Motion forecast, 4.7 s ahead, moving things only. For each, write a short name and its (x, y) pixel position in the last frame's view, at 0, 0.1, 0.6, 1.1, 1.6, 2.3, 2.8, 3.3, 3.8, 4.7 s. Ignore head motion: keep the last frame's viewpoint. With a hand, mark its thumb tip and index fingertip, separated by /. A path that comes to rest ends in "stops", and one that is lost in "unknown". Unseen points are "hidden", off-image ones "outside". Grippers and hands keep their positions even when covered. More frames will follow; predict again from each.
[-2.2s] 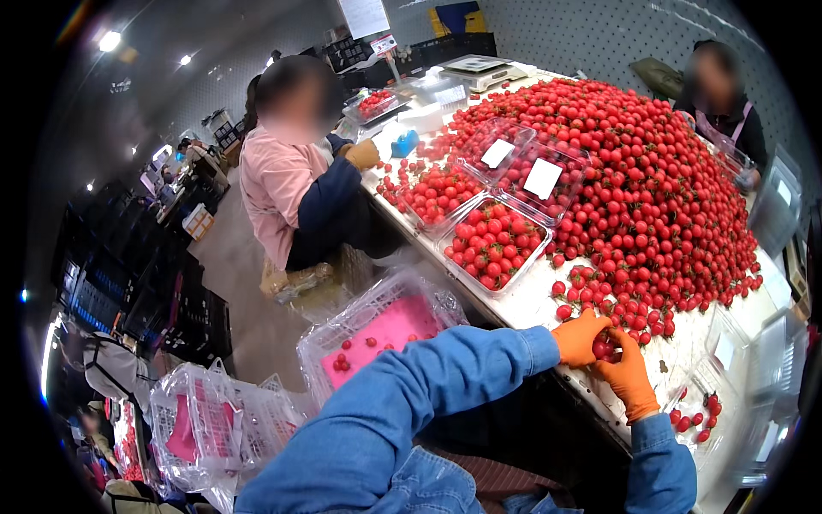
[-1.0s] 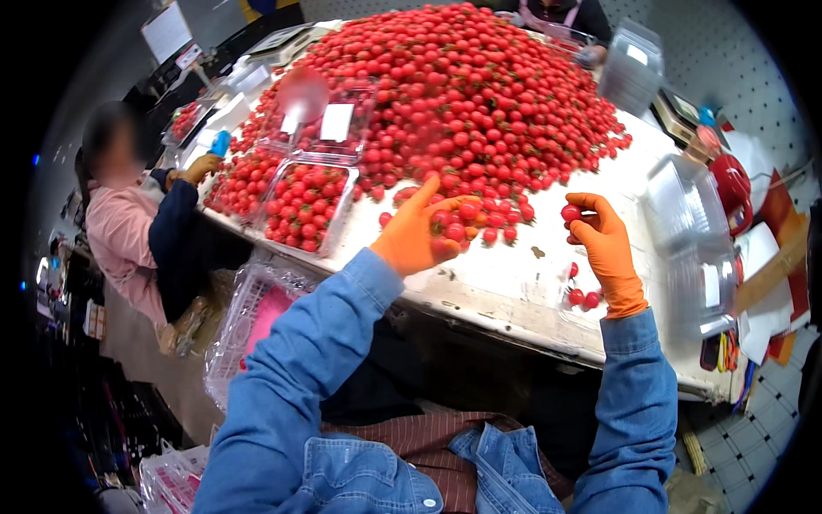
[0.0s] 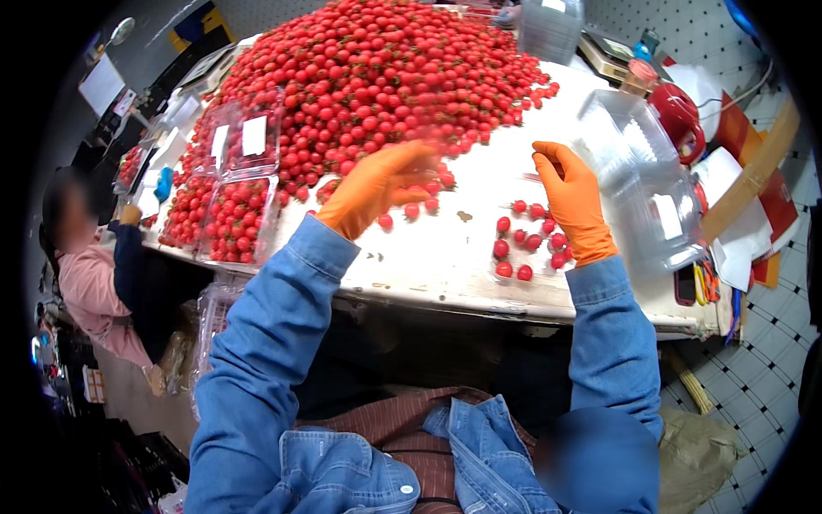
handful of cherry tomatoes: hidden hidden hidden (374, 231) (384, 259) (388, 258) (385, 236) (398, 221) (488, 191) hidden
left hand: (413, 141)/(432, 151) (365, 154)/(370, 152) (381, 266)/(395, 221) (329, 248)/(326, 209) (355, 268)/(368, 236) (375, 285)/(371, 237) (382, 255)/(380, 217) (385, 228)/(393, 213) (471, 210)/(473, 184) (356, 183)/(350, 164)
right hand: (538, 158)/(536, 148) (510, 162)/(509, 150) (404, 228)/(406, 189) (424, 226)/(427, 189) (412, 280)/(401, 245) (407, 286)/(403, 231) (383, 255)/(386, 216) (395, 217)/(397, 196) (490, 192)/(484, 166) (474, 223)/(468, 218)

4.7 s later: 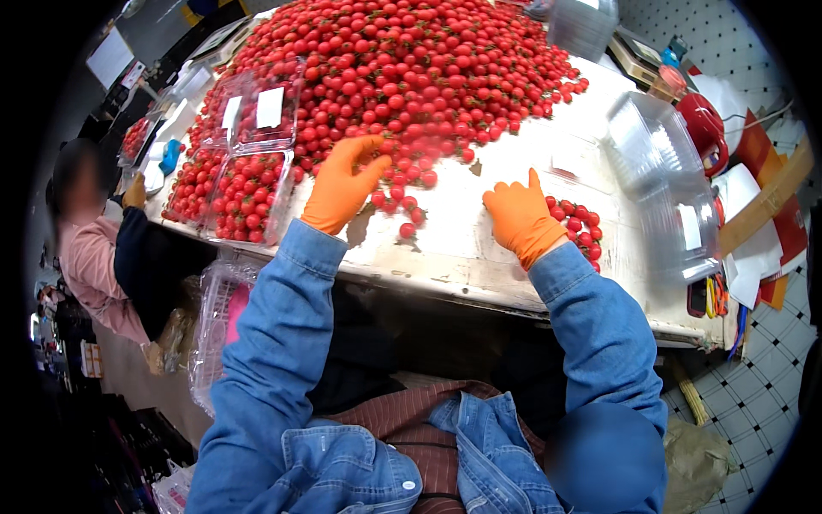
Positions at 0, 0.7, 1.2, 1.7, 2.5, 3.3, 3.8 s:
handful of cherry tomatoes: (399, 204) (411, 206) (409, 191) (400, 188) (513, 203) hidden hidden
handful of cherry tomatoes: hidden hidden hidden hidden hidden (414, 169) (403, 204)
left hand: (383, 163)/(378, 142) (410, 235)/(409, 177) (407, 205)/(411, 174) (372, 155)/(409, 167) (495, 152)/(525, 174) (405, 216)/(409, 176) (393, 228)/(407, 187)
right hand: (501, 215)/(495, 208) (414, 233)/(417, 189) (416, 206)/(413, 170) (411, 146)/(408, 133) (613, 132)/(606, 120) (449, 174)/(457, 137) (413, 235)/(414, 198)

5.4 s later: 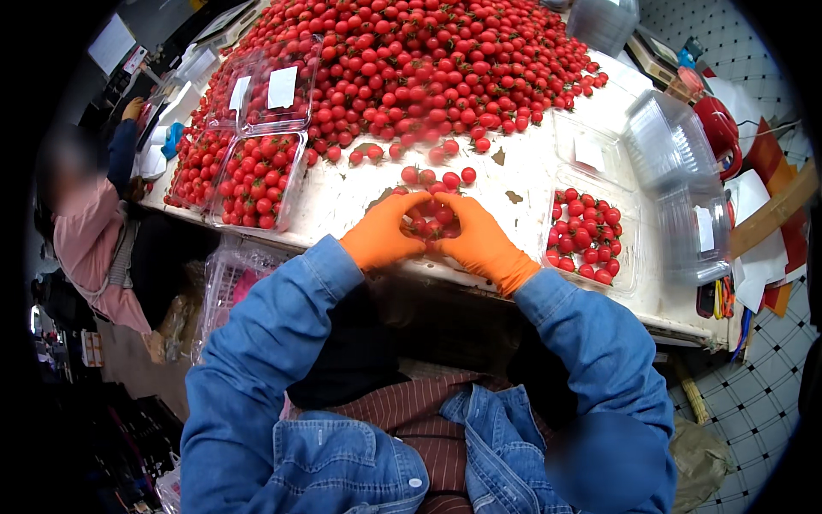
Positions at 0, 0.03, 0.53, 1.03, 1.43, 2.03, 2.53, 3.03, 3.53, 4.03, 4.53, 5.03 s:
handful of cherry tomatoes: (432, 221) (434, 217) (427, 177) (455, 189) (563, 210) hidden hidden hidden hidden hidden hidden hidden
handful of cherry tomatoes: hidden hidden hidden hidden (444, 178) (447, 182) (420, 219) (426, 200) (431, 177) (434, 170) (585, 224) hidden
left hand: (424, 247)/(429, 197) (425, 244)/(429, 197) (406, 148)/(442, 159) (445, 146)/(472, 160) (567, 146)/(568, 166) (420, 185)/(421, 143) (386, 250)/(384, 181) (426, 233)/(428, 176) (418, 146)/(445, 158) (427, 139)/(452, 146) (575, 141)/(572, 165) (426, 173)/(420, 130)
right hand: (435, 242)/(437, 197) (436, 238)/(436, 196) (431, 180)/(422, 148) (575, 114)/(563, 93) (658, 120)/(650, 99) (467, 186)/(470, 150) (466, 252)/(464, 192) (428, 222)/(426, 189) (432, 169)/(433, 144) (504, 120)/(500, 100) (649, 118)/(641, 101) (471, 181)/(481, 145)

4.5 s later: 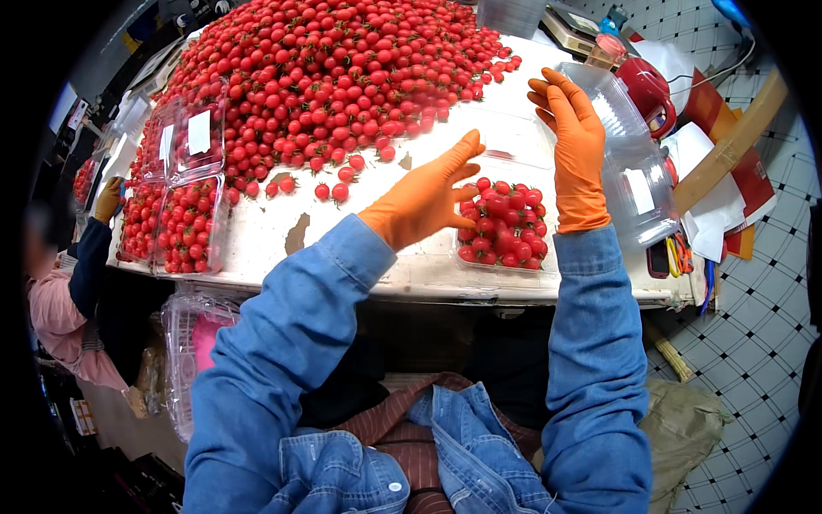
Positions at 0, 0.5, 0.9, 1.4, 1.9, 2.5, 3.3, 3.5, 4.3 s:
handful of cherry tomatoes: hidden hidden hidden (339, 213) (342, 226) (346, 224) (367, 185) (427, 171) hidden
left hand: (465, 130)/(477, 154) (340, 190)/(328, 149) (317, 174)/(309, 145) (314, 199)/(316, 170) (302, 254)/(289, 201) (340, 249)/(340, 190) (357, 199)/(365, 169) (422, 181)/(430, 151) (337, 160)/(326, 134)
right hand: (548, 88)/(539, 73) (381, 190)/(387, 152) (341, 217)/(339, 187) (346, 212)/(346, 176) (403, 245)/(394, 195) (363, 243)/(345, 193) (360, 201)/(359, 170) (427, 186)/(422, 153) (438, 169)/(442, 140)

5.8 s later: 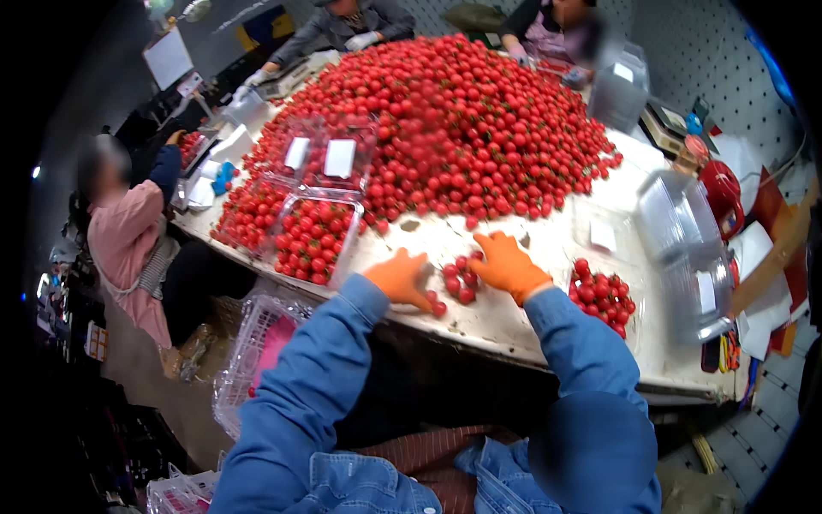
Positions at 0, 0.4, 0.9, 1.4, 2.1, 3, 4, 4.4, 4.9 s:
handful of cherry tomatoes: (459, 279) (465, 276) (472, 264) (465, 254) (467, 255) (466, 250) (558, 271) (588, 289) hidden
left hand: (429, 314)/(425, 258) (452, 316)/(457, 258) (465, 287)/(468, 251) (464, 278)/(472, 244) (468, 268)/(470, 236) (465, 247)/(472, 233) (577, 262)/(577, 256) (618, 265)/(603, 253) (456, 259)/(458, 235)
right hand: (465, 264)/(476, 247) (452, 297)/(468, 257) (459, 274)/(467, 251) (460, 260)/(465, 241) (469, 248)/(461, 234) (470, 232)/(467, 226) (613, 281)/(614, 261) (630, 263)/(629, 250) (570, 258)/(570, 242)

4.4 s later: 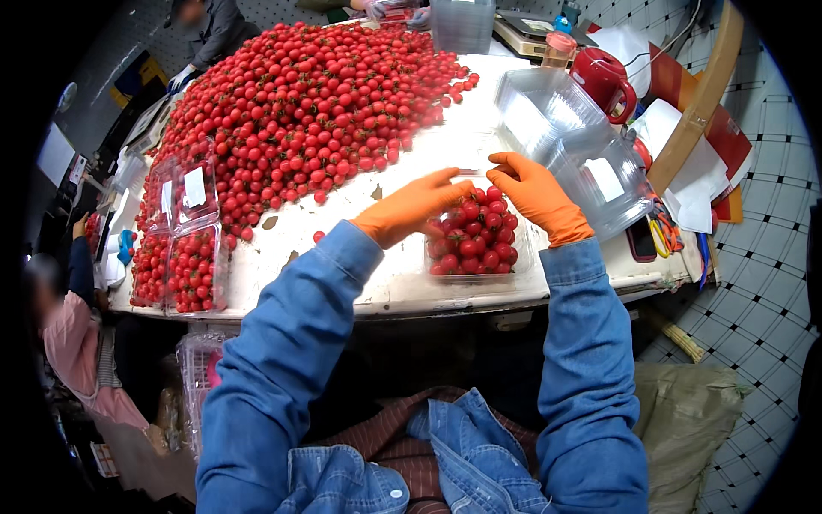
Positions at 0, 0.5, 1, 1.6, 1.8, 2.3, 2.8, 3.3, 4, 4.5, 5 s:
handful of cherry tomatoes: hidden hidden hidden hidden hidden hidden (324, 258) (335, 258) (343, 245) (345, 238) (373, 238)
left hand: (464, 182)/(457, 175) (315, 238)/(311, 215) (320, 188)/(315, 170) (335, 221)/(336, 186) (328, 256)/(330, 215) (319, 218)/(306, 187) (275, 285)/(270, 251) (314, 287)/(312, 242) (340, 251)/(345, 225) (343, 241)/(351, 220) (377, 240)/(384, 215)
right hand: (490, 175)/(490, 162) (411, 194)/(410, 178) (344, 278)/(340, 268) (349, 236)/(344, 219) (360, 212)/(356, 193) (375, 195)/(371, 179) (380, 225)/(372, 200) (372, 274)/(361, 243) (349, 258)/(345, 226) (367, 257)/(346, 213) (472, 200)/(457, 172)

